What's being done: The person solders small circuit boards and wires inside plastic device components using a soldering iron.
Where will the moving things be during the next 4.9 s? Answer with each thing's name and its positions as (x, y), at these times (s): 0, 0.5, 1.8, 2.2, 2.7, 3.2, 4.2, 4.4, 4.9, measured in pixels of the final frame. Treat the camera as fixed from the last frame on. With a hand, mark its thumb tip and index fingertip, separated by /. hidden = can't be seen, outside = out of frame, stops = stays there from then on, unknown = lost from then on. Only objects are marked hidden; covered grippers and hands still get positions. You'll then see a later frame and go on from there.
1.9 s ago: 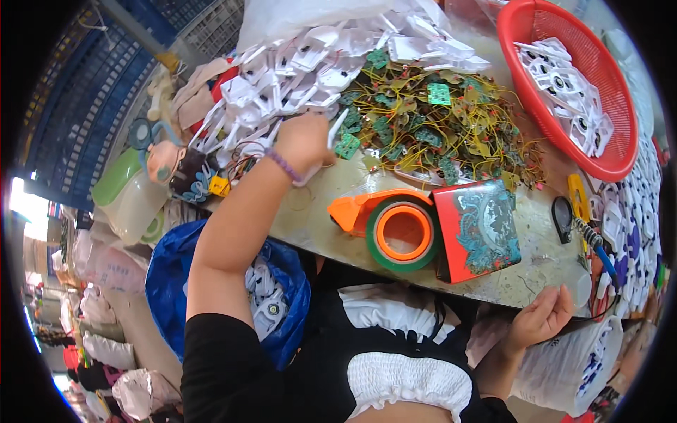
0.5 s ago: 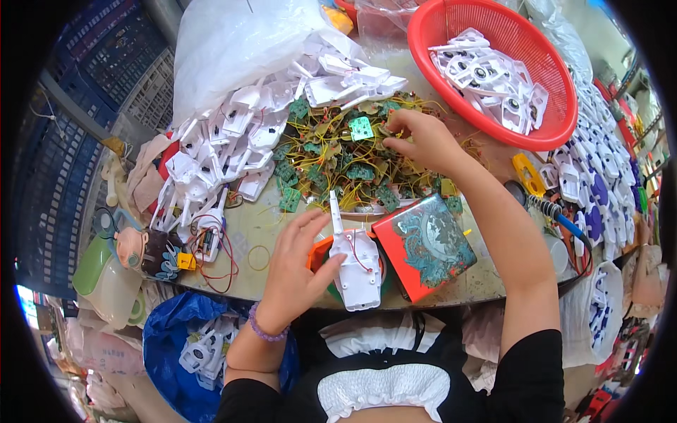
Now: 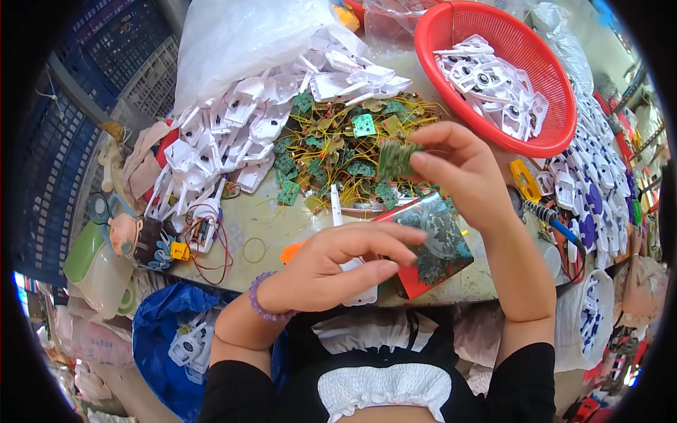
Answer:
green circuit board with yellow wires: (398, 160) (414, 231) (409, 238) (392, 253) (391, 252) (395, 252) stops
blue-handled soldering iron: (550, 218) (550, 218) (550, 218) (550, 218) (556, 219) (598, 286) (481, 304) (481, 303) (487, 295)
left hand: (387, 268)/(406, 259) (363, 214)/(373, 194) (385, 268)/(394, 258) (382, 277)/(391, 267) (380, 275)/(390, 268) (385, 274)/(394, 268) (390, 278)/(397, 270) stops
right hand: (414, 159)/(408, 138) (431, 230)/(426, 215) (428, 248)/(427, 223) (409, 252)/(381, 222) (562, 233)/(564, 230) (612, 314)/(609, 304) (518, 345)/(517, 322) (518, 342)/(518, 321) (537, 323)/(529, 301)

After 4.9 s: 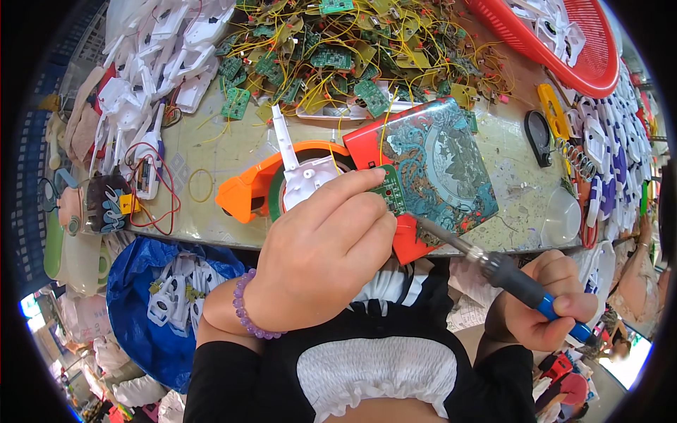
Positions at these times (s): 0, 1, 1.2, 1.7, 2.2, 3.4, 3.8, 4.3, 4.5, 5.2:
green circuit board with yellow wires: (389, 190) (375, 182) (376, 184) (383, 189) (381, 189) (383, 189) (391, 186) (376, 186) (382, 184) (384, 192)
blue-handled soldering iron: (516, 282) (404, 126) (404, 123) (418, 123) (542, 185) (514, 279) (589, 221) (617, 221) (630, 237) (588, 175)
left hand: (375, 231)/(387, 222) (359, 219)/(369, 202) (363, 224)/(375, 214) (361, 227)/(374, 215) (364, 226)/(384, 212) (364, 227)/(384, 217) (370, 225)/(387, 214) (363, 219)/(379, 210) (369, 219)/(383, 210) (385, 228)/(389, 164)
right hand: (563, 340)/(561, 301) (417, 198)/(402, 170) (414, 198)/(401, 172) (412, 196)/(409, 147) (579, 253)/(574, 200) (549, 331)/(546, 291) (598, 284)/(604, 254) (637, 244)/(630, 237) (646, 254)/(641, 248) (534, 212)/(557, 204)

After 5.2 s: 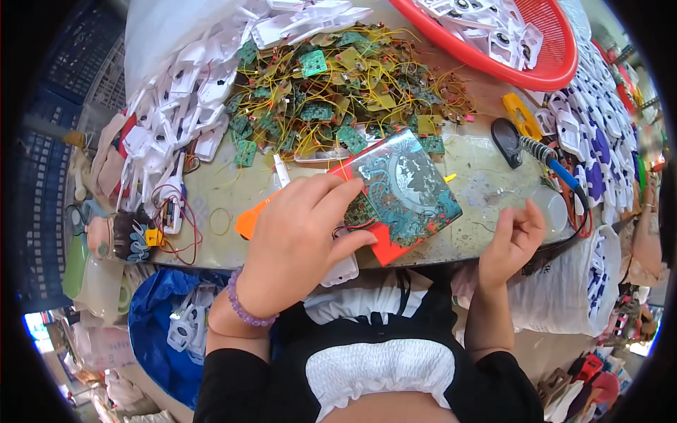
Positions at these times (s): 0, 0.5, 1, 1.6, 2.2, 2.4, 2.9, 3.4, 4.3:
green circuit board with yellow wires: (360, 210) (346, 200) (300, 224) (307, 249) (305, 213) (303, 217) (298, 224) (297, 218) hidden
white plastic front casing with speaker: hidden hidden hidden hidden hidden hidden (437, 2) (412, 81) (395, 199)
left hand: (365, 239)/(359, 188) (342, 233)/(338, 180) (311, 245)/(294, 189) (321, 270)/(324, 232) (315, 232)/(313, 193) (315, 234)/(320, 219) (303, 219)/(305, 201) (301, 208)/(302, 193) (368, 231)/(370, 222)
right hand: (507, 211)/(529, 199) (422, 204)/(425, 195) (407, 215)/(407, 198) (331, 210)/(302, 170) (341, 240)/(312, 232) (350, 224)/(324, 218) (430, 7)/(428, 1) (454, 137)/(452, 121) (382, 160)/(369, 134)

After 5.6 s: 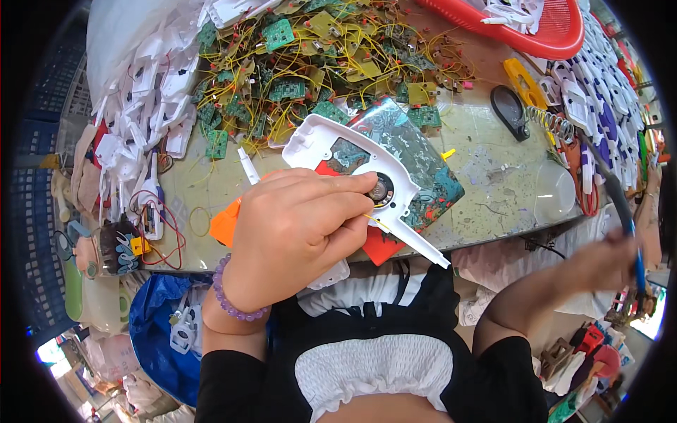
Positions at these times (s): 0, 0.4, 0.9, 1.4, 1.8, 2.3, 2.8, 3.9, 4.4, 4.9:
blue-handled soldering iron: (619, 203) (517, 285) (492, 274) (509, 239) (539, 142) (446, 153) (465, 170) (537, 251) (509, 251) (506, 250)
left hand: (355, 214)/(361, 201) (357, 210)/(364, 204) (360, 214)/(363, 207) (362, 214)/(366, 205) (361, 214)/(365, 205) (341, 247)/(348, 227) (343, 243)/(351, 228) (364, 220)/(361, 212) stops
right hand: (632, 228)/(626, 220) (554, 354)/(559, 318) (526, 338)/(541, 304) (571, 273)/(563, 248) (556, 216)/(551, 179) (420, 210)/(430, 196) (410, 244)/(441, 237) (589, 316)/(572, 264) (566, 306)/(546, 261) (563, 300)/(542, 260)

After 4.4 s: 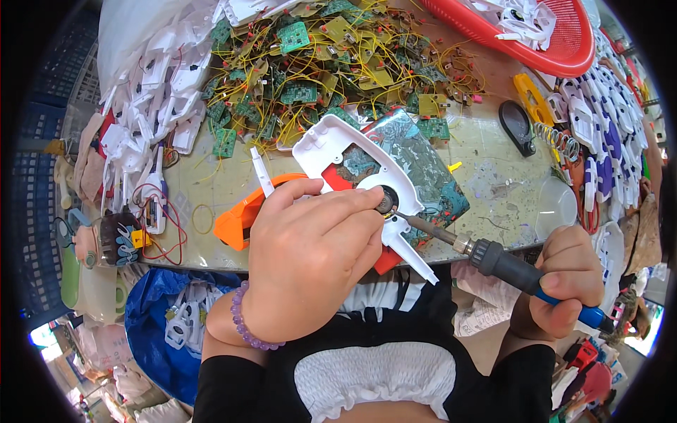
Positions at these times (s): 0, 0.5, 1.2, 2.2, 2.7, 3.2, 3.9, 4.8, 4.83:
white plastic back casing with red wires: (262, 173) (262, 173) (262, 173) (310, 243) (303, 240) (282, 263) (212, 295) (216, 291) (216, 291)
blue-handled soldering iron: (512, 270) (509, 269) (559, 245) (544, 245) (598, 239) (576, 149) (573, 158) stops
white plastic front casing with speaker: (368, 181) (369, 181) (371, 177) (305, 218) (295, 221) (277, 239) (202, 292) (208, 290) (208, 290)
left hand: (369, 228)/(374, 219) (370, 228)/(373, 222) (371, 225)/(375, 217) (252, 161)/(257, 140) (263, 164)/(251, 129) (188, 194)/(208, 165) (168, 292)/(173, 296) (174, 296)/(169, 300) (172, 295)/(167, 302)
right hand: (562, 325)/(546, 280) (560, 318)/(542, 278) (595, 278)/(579, 262) (577, 267)/(562, 254) (615, 268)/(605, 257) (578, 153)/(581, 144) (525, 195)/(534, 178) (512, 195)/(517, 176) (512, 194)/(517, 176)

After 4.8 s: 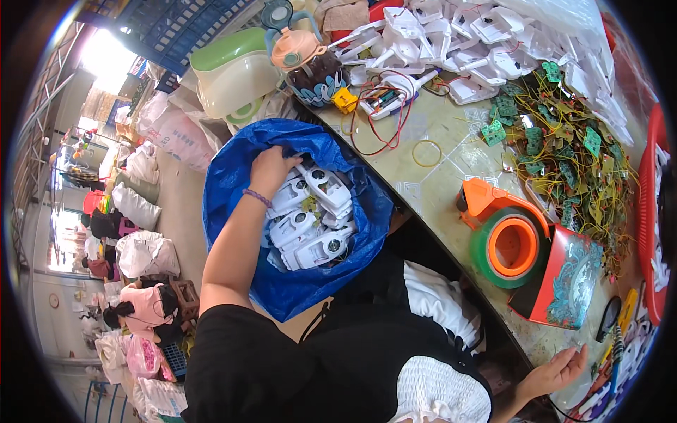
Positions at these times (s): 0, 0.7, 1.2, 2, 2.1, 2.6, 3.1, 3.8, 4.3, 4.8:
white plastic back casing with red wires: hidden hidden (489, 28) (539, 242) (535, 247) (521, 253) (525, 254) (529, 258) stops
green circuit board with yellow wires: (591, 141) (591, 141) (591, 141) (591, 141) (591, 141) (591, 141) (589, 143) (577, 96) (582, 97) (635, 159)
left hand: (297, 160)/(284, 158) (463, 180)/(472, 160) (487, 44)/(486, 35) (504, 231)/(513, 243) (499, 248)/(507, 252) (475, 263)/(504, 241) (581, 152)/(591, 132) (580, 110)/(573, 91) (597, 106)/(590, 89) (631, 137)/(634, 152)
right hand: (575, 351)/(585, 344) (552, 351)/(563, 345) (552, 344)/(559, 339) (532, 287)/(548, 276) (531, 284)/(545, 273) (512, 292)/(521, 281) (487, 316)/(511, 300) (537, 324)/(555, 318) (561, 314)/(577, 308) (607, 276)/(623, 272)

